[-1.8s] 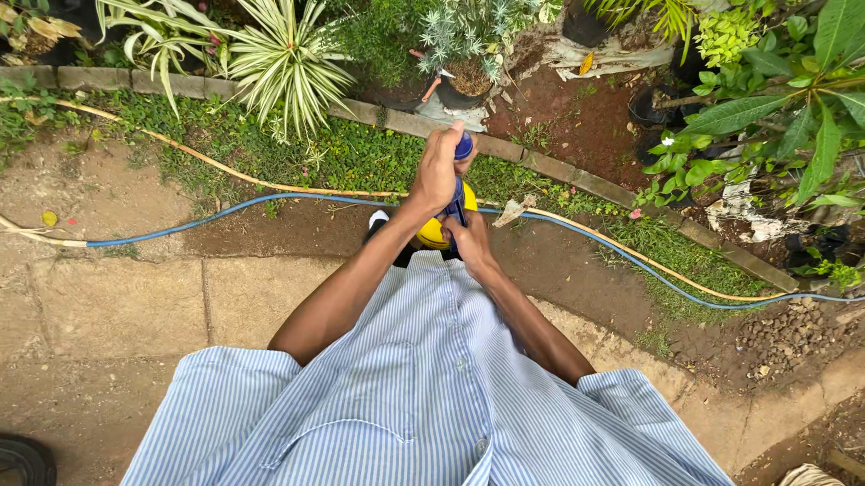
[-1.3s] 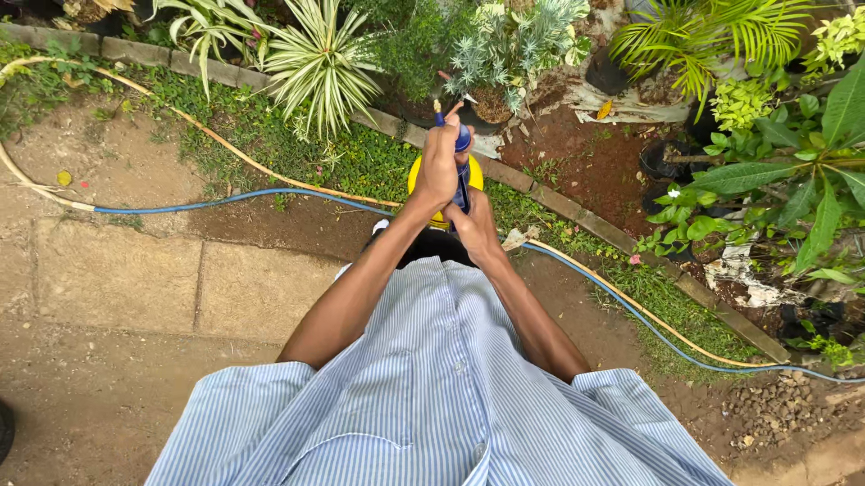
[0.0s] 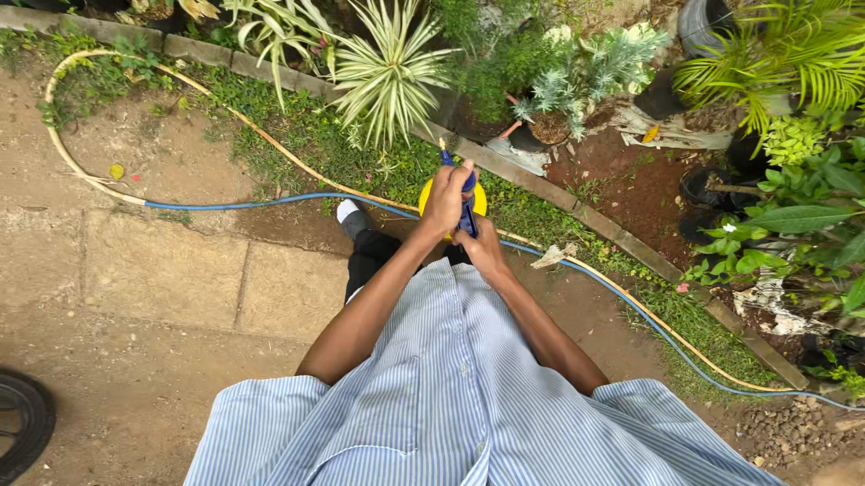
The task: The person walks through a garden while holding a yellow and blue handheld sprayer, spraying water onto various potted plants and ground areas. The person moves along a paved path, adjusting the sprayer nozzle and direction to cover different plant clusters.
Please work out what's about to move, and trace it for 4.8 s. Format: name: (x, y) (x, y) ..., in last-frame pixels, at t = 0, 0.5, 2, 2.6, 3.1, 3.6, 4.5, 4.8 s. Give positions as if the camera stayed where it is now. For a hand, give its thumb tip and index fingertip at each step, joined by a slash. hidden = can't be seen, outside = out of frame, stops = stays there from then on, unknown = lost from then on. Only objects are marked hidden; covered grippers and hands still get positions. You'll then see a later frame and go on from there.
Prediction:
yellow and blue handheld sprayer: (456, 200) (367, 211) (339, 201) (141, 126) (17, 104) outside outside outside
left hand: (467, 164)/(471, 188) (380, 164)/(374, 192) (327, 146)/(333, 168) (111, 93)/(143, 133) outside/(30, 72) outside outside outside
right hand: (456, 236)/(456, 236) (378, 233)/(376, 239) (343, 226)/(342, 224) (175, 181)/(183, 173) (56, 153)/(67, 154) outside outside outside

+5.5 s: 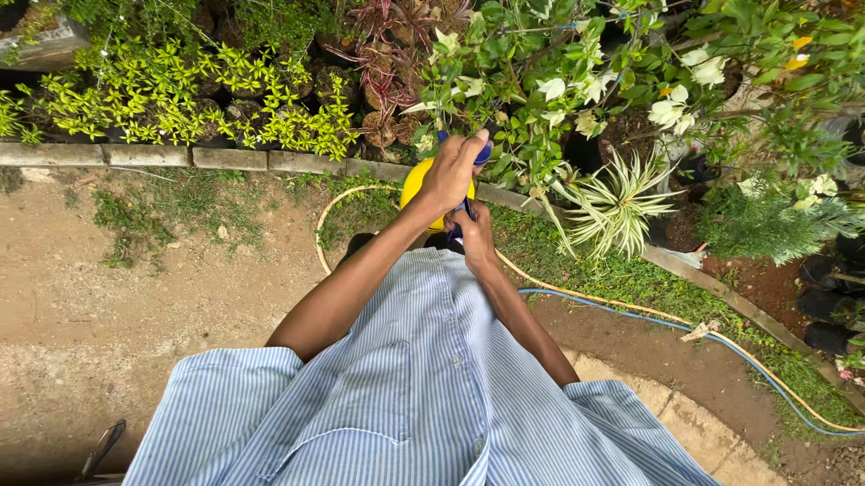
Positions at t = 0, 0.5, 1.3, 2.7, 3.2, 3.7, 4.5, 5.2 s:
yellow and blue handheld sprayer: (449, 186) (441, 199) (465, 194) (274, 131) (227, 160) outside outside (223, 21)
left hand: (479, 134)/(474, 160) (468, 150)/(460, 178) (484, 148)/(481, 176) (289, 102)/(301, 131) (202, 80)/(217, 116) outside outside outside
right hand: (451, 212)/(449, 218) (441, 225)/(436, 227) (464, 217)/(458, 220) (298, 171)/(301, 170) (236, 175)/(240, 188) (234, 41)/(239, 54) (253, 19)/(264, 50) (237, 58)/(249, 75)

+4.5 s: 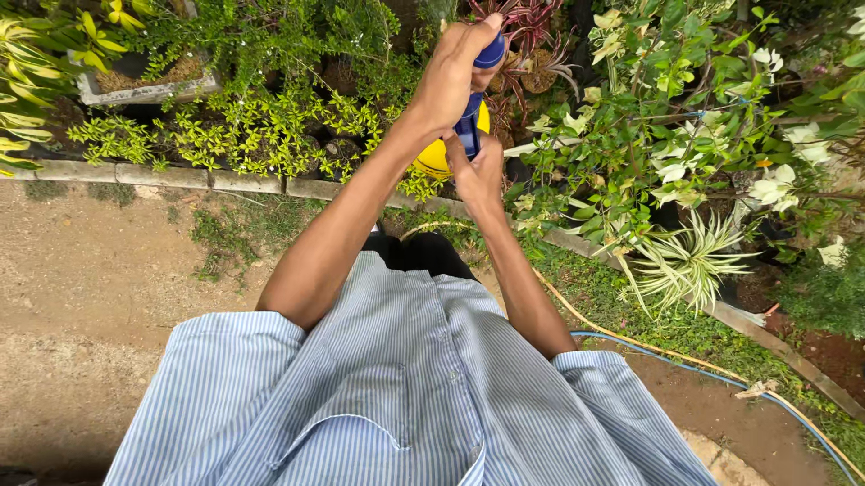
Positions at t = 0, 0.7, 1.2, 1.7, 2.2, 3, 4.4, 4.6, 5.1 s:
yellow and blue handheld sprayer: (459, 121) (422, 140) (290, 141) (170, 158) (175, 172) (265, 259) outside (12, 199) (15, 286)
left hand: (489, 26)/(475, 72) (421, 80)/(434, 102) (262, 72)/(288, 104) (137, 103)/(173, 126) (148, 117)/(176, 146) (259, 220)/(273, 243) outside outside/(15, 188) outside/(23, 278)
right hand: (448, 139)/(452, 164) (423, 166)/(430, 180) (294, 152)/(299, 172) (186, 174)/(203, 194) (203, 175)/(208, 205) (275, 265)/(269, 284) (37, 191)/(53, 217) (53, 218)/(63, 241) (46, 298)/(55, 320)

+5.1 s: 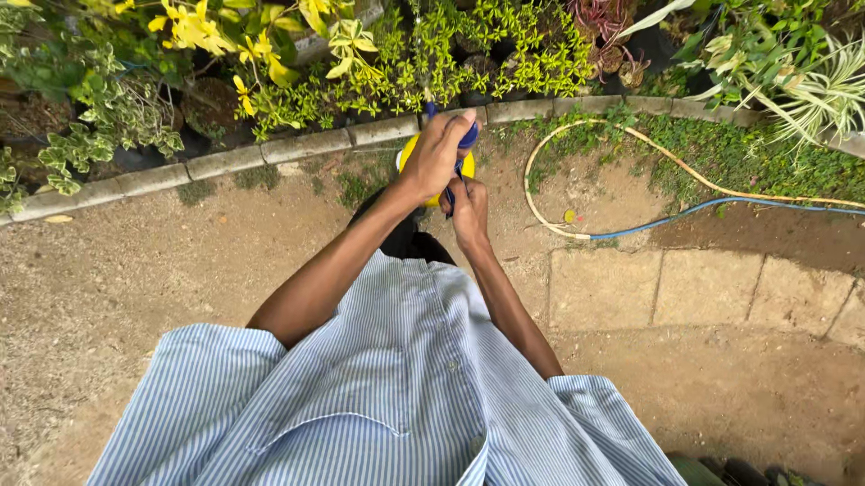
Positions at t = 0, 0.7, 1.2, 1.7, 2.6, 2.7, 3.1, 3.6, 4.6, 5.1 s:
yellow and blue handheld sprayer: (443, 162) (325, 189) (167, 177) (93, 202) (211, 223) (215, 215) (259, 208) (354, 238) (481, 151) (489, 108)
left hand: (467, 119)/(469, 143) (314, 136)/(336, 158) (103, 124)/(155, 153) (25, 163)/(81, 185) (183, 188)/(211, 211) (193, 189)/(216, 218) (244, 189)/(265, 210) (352, 198)/(358, 226) (510, 99)/(498, 135) (519, 42)/(509, 84)
right hand: (451, 177)/(448, 205) (339, 194)/(339, 217) (195, 185)/(207, 213) (147, 209)/(165, 235) (244, 234)/(247, 257) (254, 234)/(259, 254) (289, 224)/(291, 244) (374, 242)/(372, 263) (489, 169)/(477, 191) (497, 131)/(486, 151)

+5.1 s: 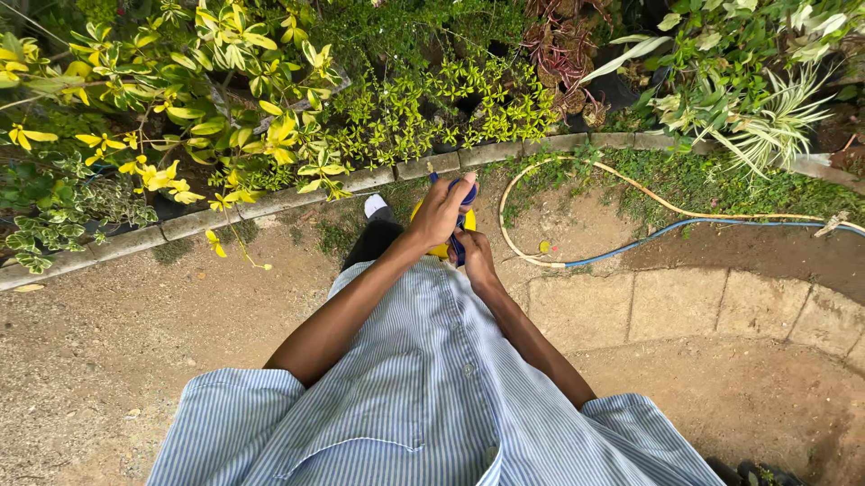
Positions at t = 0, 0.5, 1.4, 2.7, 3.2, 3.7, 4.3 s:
yellow and blue handheld sprayer: (450, 219) (471, 192) (552, 178) (587, 252) (608, 289) (666, 293) (763, 230)
left hand: (472, 177)/(467, 206) (495, 147)/(497, 174) (576, 142)/(575, 165) (601, 236)/(601, 247) (624, 263)/(623, 270) (696, 261)/(682, 278) (834, 187)/(807, 204)
right hand: (460, 230)/(451, 247) (481, 203)/(473, 224) (551, 192)/(550, 213) (580, 252)/(574, 265) (598, 284)/(592, 297) (653, 292)/(642, 303) (741, 227)/(727, 239)

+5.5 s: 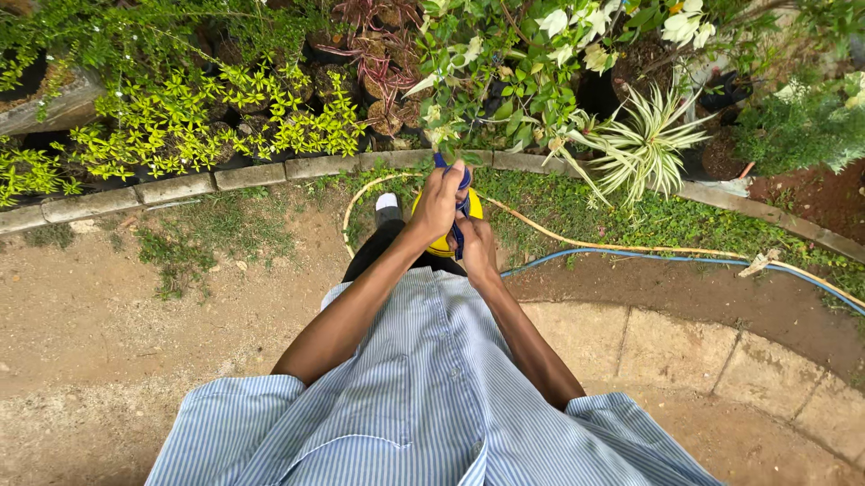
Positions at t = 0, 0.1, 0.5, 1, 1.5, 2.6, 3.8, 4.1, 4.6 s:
yellow and blue handheld sprayer: (453, 212) (452, 210) (430, 128) (408, 85) (470, 109) (596, 171) (655, 250) (646, 296) (649, 342)
left hand: (460, 161)/(466, 186) (460, 151)/(463, 181) (434, 72)/(450, 96) (426, 25)/(444, 54) (502, 42)/(489, 82) (640, 141)/(618, 167) (716, 244)/(684, 265) (697, 285)/(675, 299) (691, 321)/(676, 332)
right hand: (461, 216)/(453, 240) (457, 215)/(446, 236) (441, 150)/(431, 178) (431, 112)/(421, 143) (483, 124)/(469, 153) (588, 193)/(577, 202) (639, 260)/(629, 270) (630, 299)/(627, 310) (636, 343)/(632, 353)

